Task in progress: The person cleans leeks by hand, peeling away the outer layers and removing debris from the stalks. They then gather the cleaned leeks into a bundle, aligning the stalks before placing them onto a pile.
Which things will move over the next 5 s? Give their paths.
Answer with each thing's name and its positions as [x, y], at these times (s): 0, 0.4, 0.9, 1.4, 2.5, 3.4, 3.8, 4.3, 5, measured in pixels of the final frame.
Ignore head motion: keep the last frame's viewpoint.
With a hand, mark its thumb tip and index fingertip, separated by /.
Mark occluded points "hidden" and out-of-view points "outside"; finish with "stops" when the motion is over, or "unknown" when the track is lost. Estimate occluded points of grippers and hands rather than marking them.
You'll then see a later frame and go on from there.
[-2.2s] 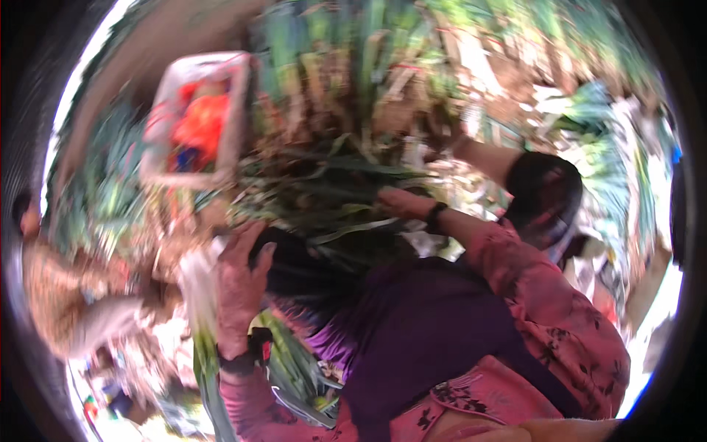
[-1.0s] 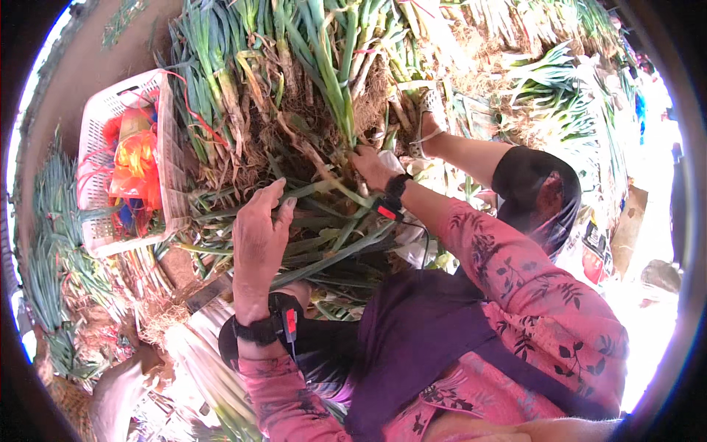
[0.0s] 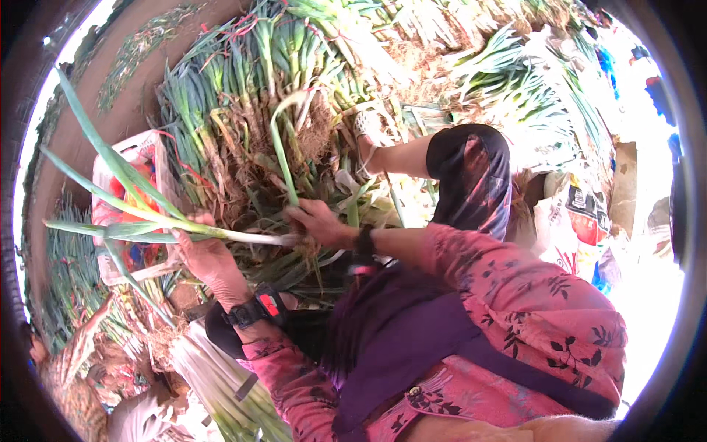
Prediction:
long leek with green leaves: [193, 228] [182, 217] [236, 160] [172, 213] [180, 228] [151, 279] [201, 219] [194, 226] [223, 214]
left hand: [175, 234]/[185, 219] [185, 224]/[186, 214] [248, 189]/[260, 179] [236, 224]/[222, 222] [291, 244]/[277, 243] [129, 301]/[125, 277] [178, 234]/[186, 213] [176, 211]/[182, 193] [210, 199]/[216, 176]
right hand: [290, 213]/[291, 216] [308, 214]/[299, 208] [296, 212]/[290, 201] [265, 238]/[267, 231] [277, 234]/[261, 219] [344, 199]/[339, 191] [265, 228]/[264, 216] [261, 228]/[257, 237] [273, 234]/[272, 233]

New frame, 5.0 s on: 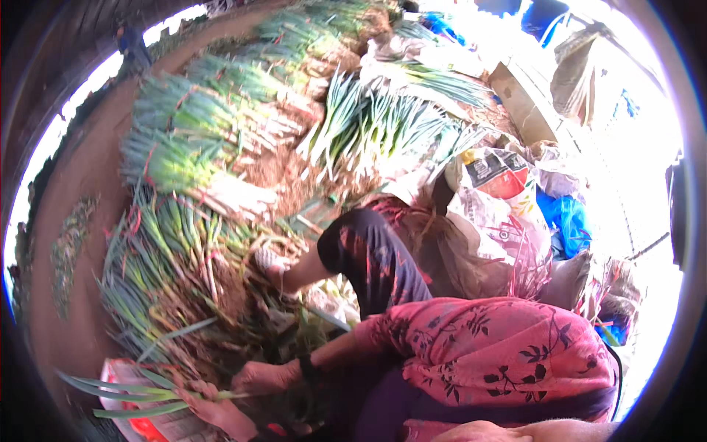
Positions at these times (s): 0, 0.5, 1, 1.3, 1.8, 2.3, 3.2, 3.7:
long leek with green leaves: [197, 396] [199, 407] outside outside [199, 431] outside outside hidden
left hand: [181, 391]/[176, 372] [171, 405]/[166, 393] outside unknown
right hand: [240, 392]/[240, 391] [235, 364]/[230, 364] [317, 331]/[300, 330] [282, 348]/[272, 347] [271, 400]/[264, 395] [285, 404]/[283, 402] [302, 414]/[299, 412] [276, 423]/[270, 422]

